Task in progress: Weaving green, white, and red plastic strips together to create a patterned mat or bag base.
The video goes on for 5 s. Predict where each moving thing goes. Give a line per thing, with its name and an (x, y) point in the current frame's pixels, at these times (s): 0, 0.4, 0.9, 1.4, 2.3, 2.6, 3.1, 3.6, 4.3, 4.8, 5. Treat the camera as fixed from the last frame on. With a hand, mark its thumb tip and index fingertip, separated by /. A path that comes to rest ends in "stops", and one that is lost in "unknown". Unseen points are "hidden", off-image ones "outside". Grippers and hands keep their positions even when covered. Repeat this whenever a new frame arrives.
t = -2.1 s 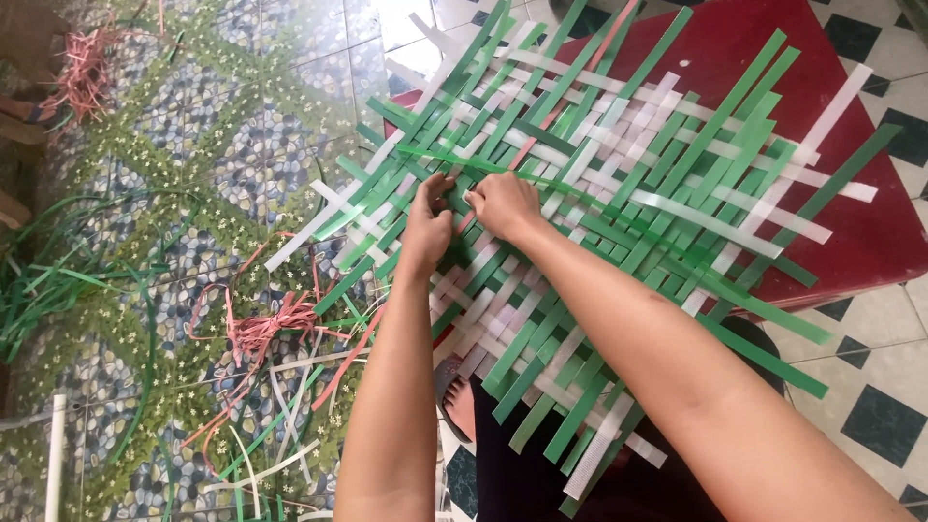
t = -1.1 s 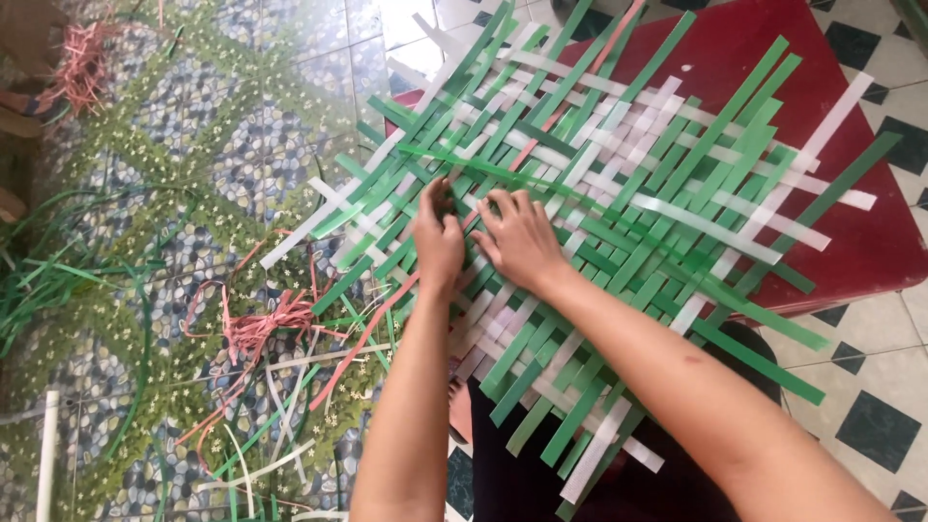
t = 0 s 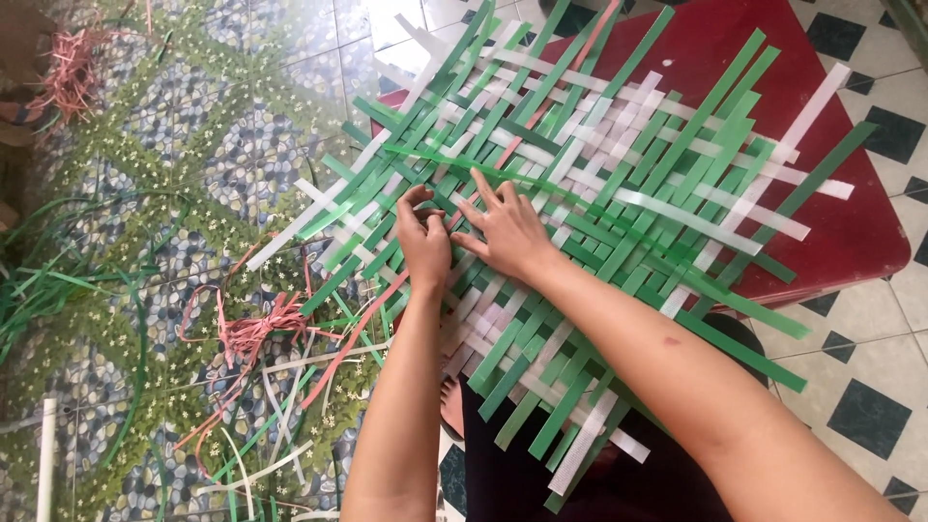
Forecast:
pale white plastic strip: hidden hidden hidden hidden (615, 311) (616, 315) (591, 296) stops
left hand: (431, 224)/(424, 190) (447, 217)/(434, 195) (453, 214)/(436, 195) (458, 215)/(438, 195) (614, 266)/(564, 208) (627, 292)/(574, 217) (631, 303)/(573, 220) (632, 311)/(572, 219) (638, 317)/(575, 227) stops
right hand: (449, 235)/(460, 207) (464, 232)/(454, 197) (467, 227)/(453, 199) (471, 228)/(451, 198) (786, 418)/(784, 401) (750, 419)/(744, 448) (732, 398)/(708, 397) (722, 392)/(710, 416) (672, 352)/(670, 379) (687, 363)/(691, 388) (676, 360)/(683, 387)

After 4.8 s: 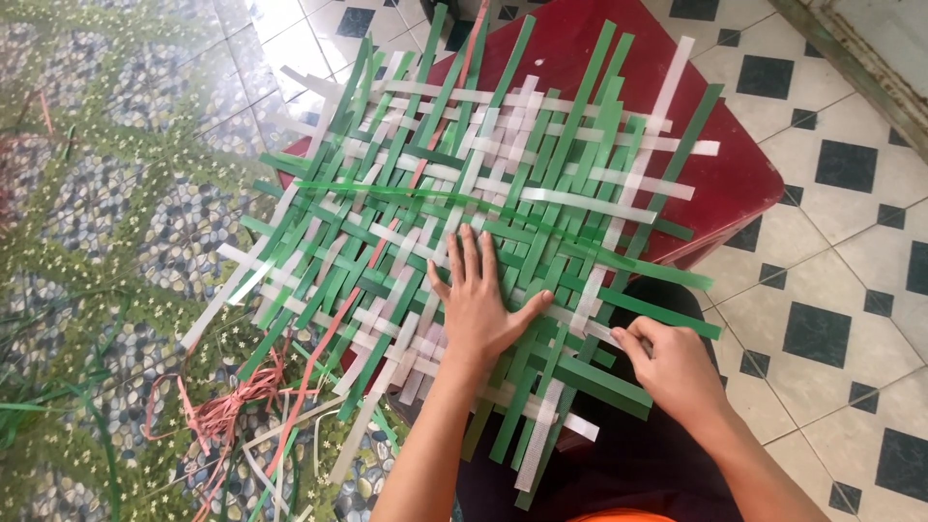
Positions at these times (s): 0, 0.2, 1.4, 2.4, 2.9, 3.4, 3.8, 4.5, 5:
pale white plastic strip: (522, 299) (522, 299) (523, 297) (500, 285) (497, 280) stops
left hand: (556, 299)/(487, 236) (557, 300)/(486, 235) (554, 297)/(484, 229) (335, 220)/(327, 203) (349, 208)/(333, 205) (326, 217)/(334, 214) (348, 217)/(312, 215) (336, 212)/(317, 215) (331, 219)/(318, 222)
right hand: (616, 335)/(627, 357) (607, 334)/(619, 358) (673, 367)/(662, 365) (665, 344)/(674, 367) (648, 340)/(667, 364) (653, 335)/(670, 357) (653, 335)/(668, 357) (637, 330)/(653, 356) (641, 333)/(654, 354)

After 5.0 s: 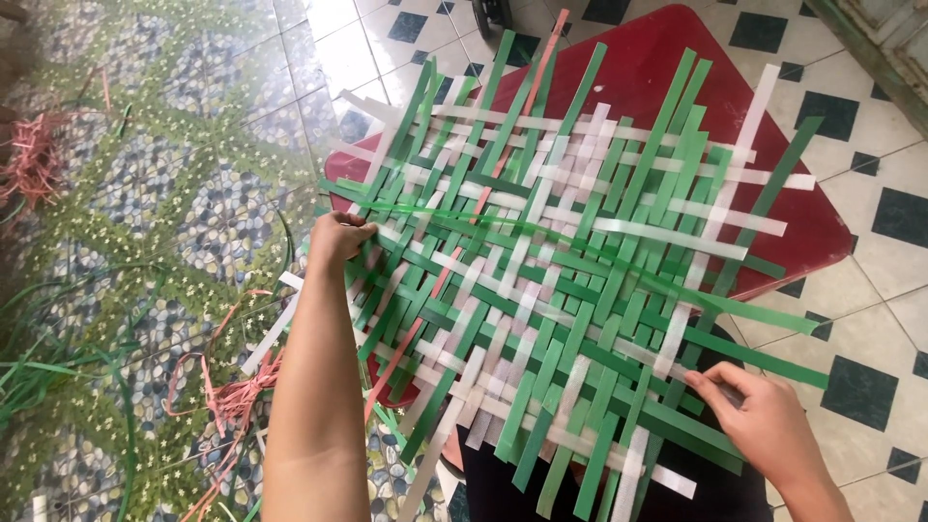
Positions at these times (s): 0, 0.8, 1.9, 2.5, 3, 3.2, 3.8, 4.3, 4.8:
woven green and white strip mat: (531, 270) (531, 270) (531, 270) (531, 270) (531, 270) (548, 274) (505, 269) (497, 265) (497, 265)
translucent green plastic strip: (589, 246) (589, 246) (589, 246) (589, 246) (589, 246) (589, 246) (589, 246) (589, 246) (543, 270)
pale white plastic strip: (536, 306) (535, 300) (535, 306) (536, 307) (486, 296) stops
glossy white plastic strip: (615, 226) (615, 226) (615, 226) (615, 226) (615, 226) (615, 226) (588, 243) (583, 243) (678, 291)
left hand: (374, 225)/(361, 227) (384, 223)/(361, 223) (382, 218)/(345, 228) (390, 223)/(352, 227) (571, 251)/(523, 215) (694, 351)/(607, 270) (657, 393)/(582, 293) (631, 386)/(581, 296) (627, 383)/(578, 295)
right hand: (687, 380)/(698, 404) (690, 376)/(697, 397) (747, 414)/(738, 413) (755, 412)/(749, 426) (856, 319)/(841, 314) (749, 290)/(753, 284) (696, 319)/(696, 308) (686, 306)/(701, 291) (547, 273)/(567, 230)

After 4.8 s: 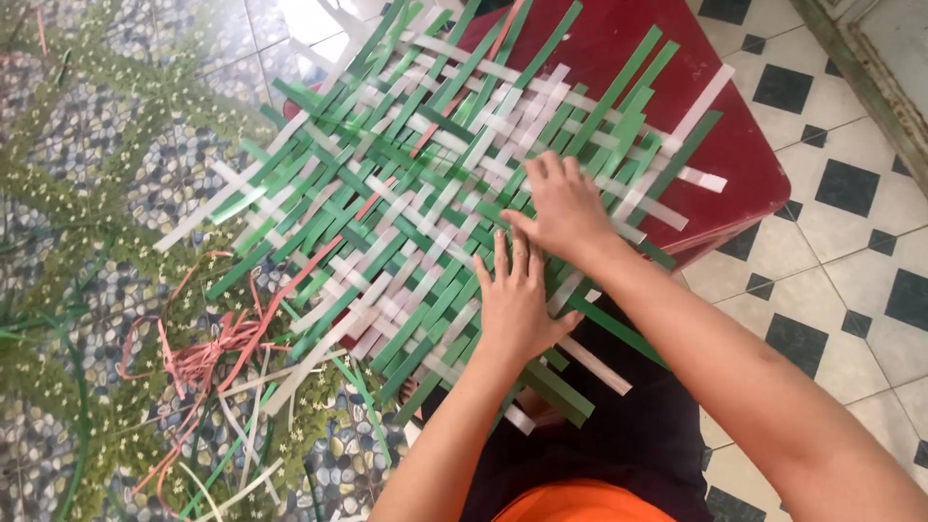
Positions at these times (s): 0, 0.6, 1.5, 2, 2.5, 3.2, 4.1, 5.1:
translucent green plastic strip: (496, 202) (723, 75) (544, 79) (457, 80) (463, 122) (469, 160) (490, 154) hidden
glossy white plastic strip: (626, 232) (626, 232) (539, 192) (519, 167) (523, 171) (524, 177) (519, 179) (530, 182)
left hand: (577, 321)/(534, 237) (570, 257)/(533, 245) (550, 223)/(506, 156) (522, 229)/(510, 175) (520, 227)/(501, 151) (530, 210)/(529, 165) (517, 205)/(509, 168) (526, 217)/(540, 179)
right hand: (506, 217)/(525, 175) (747, 122)/(722, 151) (594, 222)/(600, 234) (533, 187)/(532, 176) (531, 182)/(527, 181) (537, 201)/(540, 190) (530, 195)/(538, 194) (538, 204)/(551, 193)

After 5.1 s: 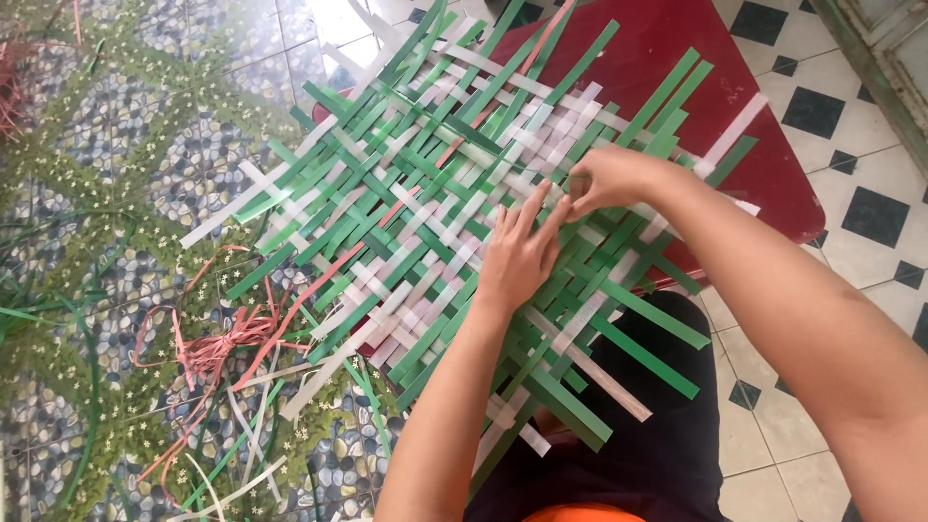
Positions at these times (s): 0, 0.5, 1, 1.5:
translucent green plastic strip: hidden hidden (793, 259) (741, 132)
glossy white plastic strip: (558, 200) (565, 211) (585, 228) (583, 225)
left hand: (552, 235)/(570, 199) (562, 238)/(571, 214) (572, 242)/(581, 218) (560, 228)/(565, 202)
right hand: (565, 222)/(579, 211) (593, 221)/(588, 198) (635, 239)/(644, 236) (710, 243)/(713, 253)

